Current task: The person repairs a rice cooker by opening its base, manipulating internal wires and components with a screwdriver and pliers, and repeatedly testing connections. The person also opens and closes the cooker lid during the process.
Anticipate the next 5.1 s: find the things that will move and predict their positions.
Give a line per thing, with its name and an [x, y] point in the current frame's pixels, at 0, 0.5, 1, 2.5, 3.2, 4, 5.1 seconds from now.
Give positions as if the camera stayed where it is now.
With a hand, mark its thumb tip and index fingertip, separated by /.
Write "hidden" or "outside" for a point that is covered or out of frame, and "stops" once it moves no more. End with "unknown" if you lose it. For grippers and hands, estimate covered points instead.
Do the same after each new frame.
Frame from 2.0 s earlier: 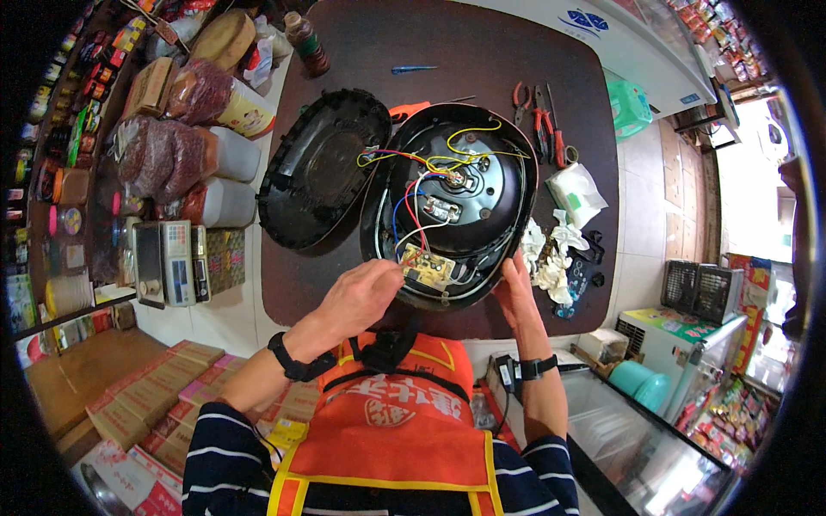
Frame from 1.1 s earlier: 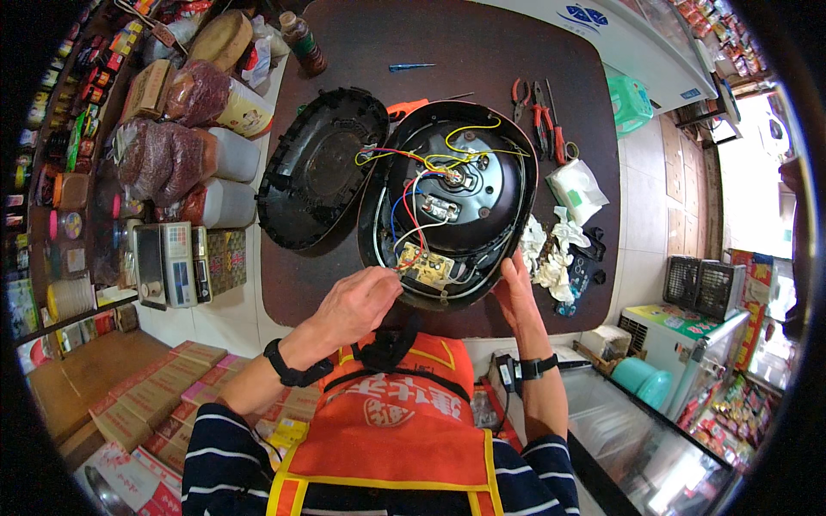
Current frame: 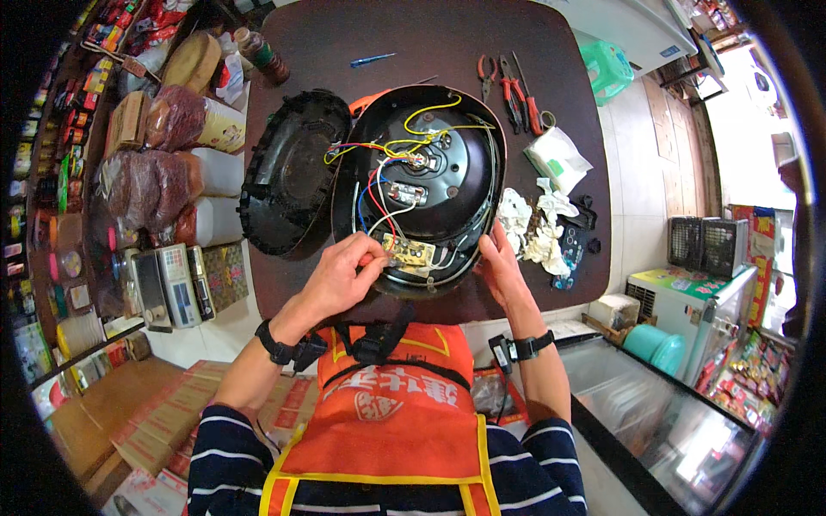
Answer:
clear tester screwdriver with red cap: [386, 255] hidden hidden [389, 256] [362, 265] [410, 315] [377, 275]
left hand: [381, 260]/[375, 257] [401, 288]/[399, 280] [437, 296]/[438, 289] [376, 264]/[377, 254] [362, 282]/[351, 272] [395, 299]/[394, 297] [367, 288]/[359, 280]
right hand: [476, 236]/[486, 209] [470, 227]/[481, 206] [459, 230]/[479, 210] [468, 232]/[484, 208] [477, 235]/[482, 209] [488, 230]/[440, 229] [496, 233]/[468, 224]

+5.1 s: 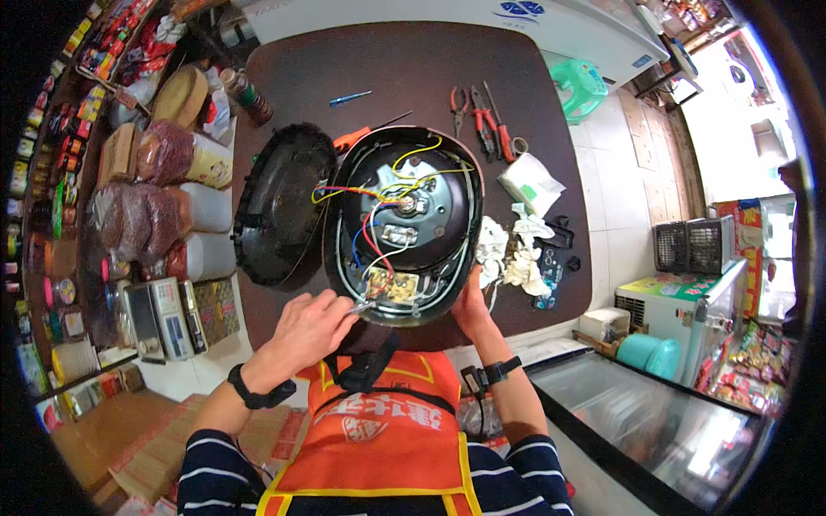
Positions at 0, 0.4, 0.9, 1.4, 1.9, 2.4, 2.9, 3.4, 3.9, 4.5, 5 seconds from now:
pink and black rice cooker: [404, 224] [403, 227] [410, 228] [402, 229] [401, 229] [401, 228] [406, 226] [403, 225] [410, 198] [406, 211] [417, 206]
clear tester screwdriver with red cap: [361, 307] [354, 301] [326, 216] [354, 153] [366, 153] [336, 168] [278, 194] [307, 214] [302, 230] [306, 206] [401, 170]
left hand: [353, 319]/[345, 312] [340, 309]/[340, 300] [318, 227]/[314, 213] [357, 166]/[349, 150] [371, 166]/[361, 153] [343, 180]/[335, 163] [316, 188]/[301, 196] [326, 217]/[319, 208] [319, 233]/[311, 227] [325, 203]/[323, 192] [410, 173]/[411, 163]
right hand: [475, 261]/[448, 254] [457, 265]/[461, 238] [467, 245]/[480, 216] [467, 238]/[473, 208] [465, 234]/[471, 207] [474, 216]/[473, 201] [483, 207]/[472, 193] [477, 161]/[460, 162] [430, 152]/[416, 147] [440, 152]/[432, 148] [469, 199]/[467, 180]

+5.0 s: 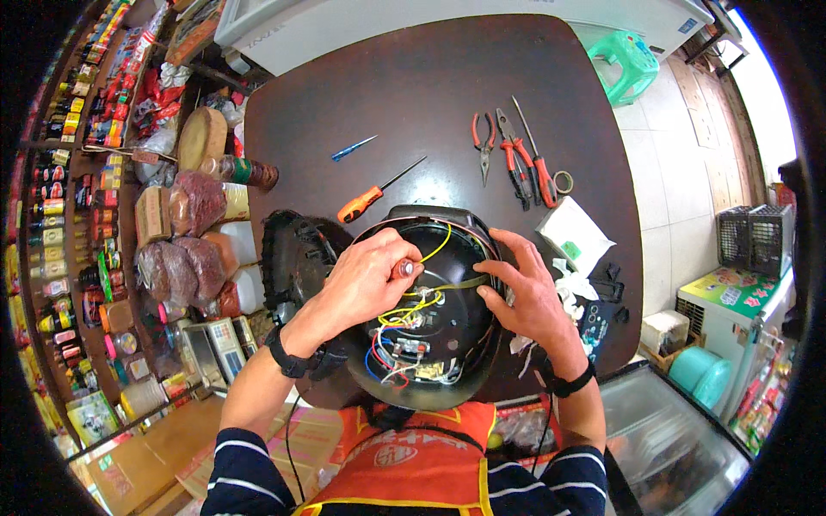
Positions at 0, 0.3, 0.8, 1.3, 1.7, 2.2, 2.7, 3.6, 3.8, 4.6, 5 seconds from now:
pink and black rice cooker: [426, 307] [422, 310] [424, 311] [423, 307] [425, 288] [431, 291] [442, 295] [435, 297] [427, 310] [425, 311] [423, 319]
clear tester screwdriver with red cap: [404, 268] [413, 250] [395, 248] [397, 262] [377, 238] [366, 309] [369, 298] [374, 279] [384, 252] [402, 274] [389, 266]
left hand: [415, 270]/[415, 258] [426, 256]/[413, 251] [410, 253]/[406, 245] [407, 266]/[407, 256] [396, 242]/[389, 222] [364, 300]/[380, 263] [373, 323]/[388, 291] [371, 264]/[386, 244] [382, 245]/[397, 231] [404, 276]/[401, 269] [411, 269]/[403, 262]
right hand: [488, 290]/[485, 269] [481, 284]/[478, 274] [479, 294]/[472, 286] [487, 285]/[502, 246] [476, 304]/[485, 241] [489, 309]/[497, 262] [499, 258]/[479, 227] [479, 231]/[466, 210] [474, 226]/[462, 213] [480, 217]/[471, 212] [487, 248]/[481, 227]

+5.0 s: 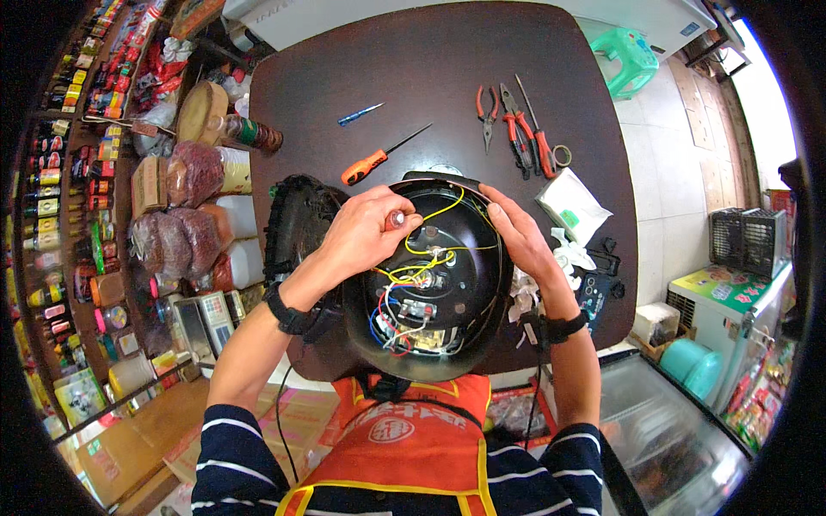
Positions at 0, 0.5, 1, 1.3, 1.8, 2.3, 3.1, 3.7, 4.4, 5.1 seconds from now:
pink and black rice cooker: [426, 276] [426, 275] [425, 275] [423, 269] [423, 270] [423, 269] [426, 274] [420, 274] [425, 269] [441, 258]
clear tester screwdriver with red cap: [395, 219] [419, 198] [405, 192] [435, 224] [427, 225] [420, 240] [383, 211] [379, 201] [317, 271] [305, 325]
left hand: [417, 223]/[409, 216] [419, 206]/[416, 201] [413, 198]/[408, 195] [456, 230]/[442, 216] [444, 223]/[438, 219] [440, 235]/[440, 230] [400, 208]/[395, 191] [376, 195]/[382, 189] [334, 271]/[328, 253] [317, 323]/[300, 307]
right hand: [491, 207]/[484, 190] [485, 194]/[479, 183] [480, 189]/[475, 182] [481, 181]/[473, 177] [481, 184]/[473, 178] [482, 190]/[476, 182] [484, 211]/[491, 190] [502, 244]/[491, 231] [511, 242]/[479, 240] [517, 264]/[489, 253]

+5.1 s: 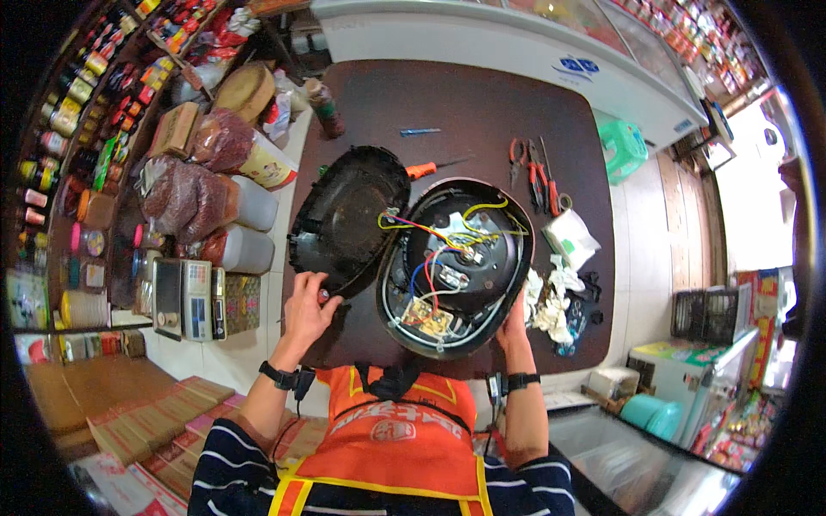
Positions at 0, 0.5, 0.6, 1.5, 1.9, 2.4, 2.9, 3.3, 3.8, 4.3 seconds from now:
pink and black rice cooker: [456, 267] [458, 266] [457, 265] [463, 265] [452, 273] [432, 279] [424, 290] [421, 293] [430, 295] [428, 298]
clear tester screwdriver with red cap: [323, 295] [291, 304] [291, 306] [299, 310] [405, 310] [386, 309] [358, 307] [341, 293] [352, 337] [356, 337]
left hand: [335, 297]/[324, 276] [337, 302]/[336, 297] [336, 305]/[335, 298] [344, 301]/[337, 294] [429, 318]/[422, 283] [412, 315]/[386, 320] [385, 313]/[369, 316] [361, 305]/[354, 299] [360, 327]/[367, 313] [368, 326]/[371, 311]
right hand: [521, 279]/[496, 271] [508, 301]/[507, 281] [509, 302]/[510, 275] [488, 277]/[543, 214] [460, 310]/[525, 248] [430, 340]/[491, 275] [469, 258]/[447, 261] [473, 267]/[458, 269] [470, 284]/[497, 259] [467, 296]/[497, 265]

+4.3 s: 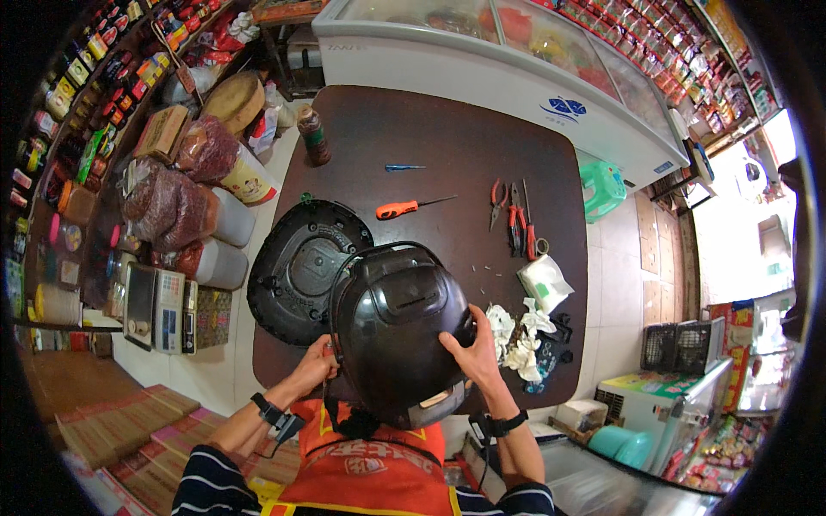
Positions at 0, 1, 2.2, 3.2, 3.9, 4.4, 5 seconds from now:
pink and black rice cooker: [401, 335] [404, 334] [413, 338] [407, 314] [400, 321] stops
right hand: [441, 336]/[471, 306] [444, 337]/[473, 307] [495, 337]/[530, 283] [507, 223]/[533, 182] [499, 276]/[505, 259] [465, 330]/[465, 325] [489, 323]/[492, 315]

